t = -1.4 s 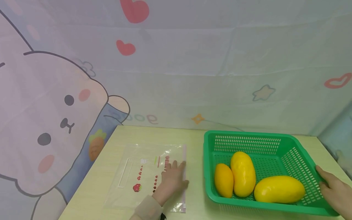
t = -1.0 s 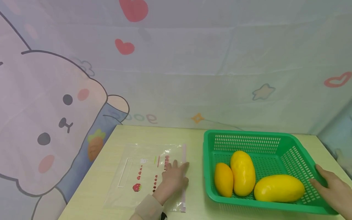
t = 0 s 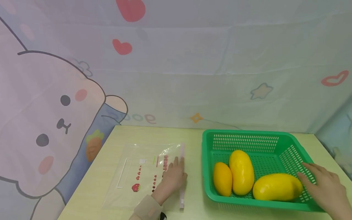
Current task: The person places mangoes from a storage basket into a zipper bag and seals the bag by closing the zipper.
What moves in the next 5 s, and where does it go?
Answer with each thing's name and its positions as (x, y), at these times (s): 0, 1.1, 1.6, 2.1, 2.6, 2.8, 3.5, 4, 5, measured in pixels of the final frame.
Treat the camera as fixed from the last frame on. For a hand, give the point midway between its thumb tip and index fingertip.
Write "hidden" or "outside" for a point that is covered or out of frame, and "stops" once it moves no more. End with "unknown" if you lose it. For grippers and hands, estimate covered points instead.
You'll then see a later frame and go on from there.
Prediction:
clear zipper bag with strawberry print: (149, 176) (151, 175) (153, 174) (156, 173) (160, 172) (162, 171) (166, 170) (167, 170) (170, 168)
left hand: (182, 162) (181, 157) (182, 155) (184, 154) (184, 151) (185, 150) (188, 149) (189, 150) (185, 148)
right hand: (292, 164) (262, 161) (250, 159) (242, 157) (226, 156) (217, 155) (198, 156) (192, 156) (195, 153)

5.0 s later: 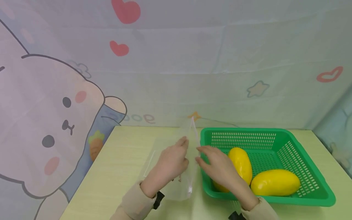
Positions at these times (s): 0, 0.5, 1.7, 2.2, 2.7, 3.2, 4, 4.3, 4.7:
clear zipper bag with strawberry print: (169, 166) (173, 163) (179, 161) stops
left hand: (184, 146) (184, 143) (179, 140) stops
right hand: (193, 151) (198, 152) (201, 150) (204, 146) (212, 158) (215, 165) (216, 174) stops

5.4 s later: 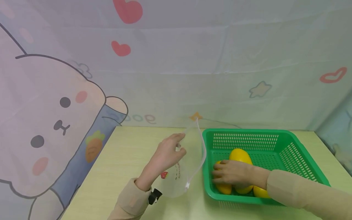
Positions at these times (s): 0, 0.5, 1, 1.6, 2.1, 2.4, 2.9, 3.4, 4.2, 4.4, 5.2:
small orange mango: (223, 178) (224, 178) (224, 179) (225, 176) (223, 174) (223, 172) (221, 168) (218, 164) (206, 154) (204, 153) (203, 158)
left hand: (182, 139) (182, 140) (182, 140) (183, 140) (183, 140) (183, 140) (184, 140) (185, 140) (188, 141) (187, 141) (191, 142)
right hand: (217, 178) (219, 178) (220, 177) (219, 175) (219, 171) (218, 169) (217, 164) (213, 160) (202, 152) (199, 152) (198, 156)

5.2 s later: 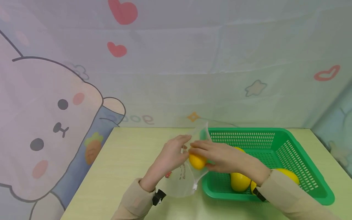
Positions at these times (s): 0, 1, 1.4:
small orange mango: (198, 156) (181, 172) (181, 172)

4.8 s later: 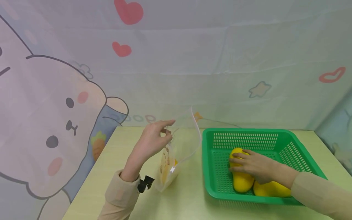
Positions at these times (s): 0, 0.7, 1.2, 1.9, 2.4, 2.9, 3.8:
large yellow mango: (242, 170) (239, 169) (239, 169) (238, 168) (235, 166) (231, 166) (226, 157)
right hand: (235, 167) (234, 167) (234, 168) (233, 168) (229, 167) (226, 166) (225, 157)

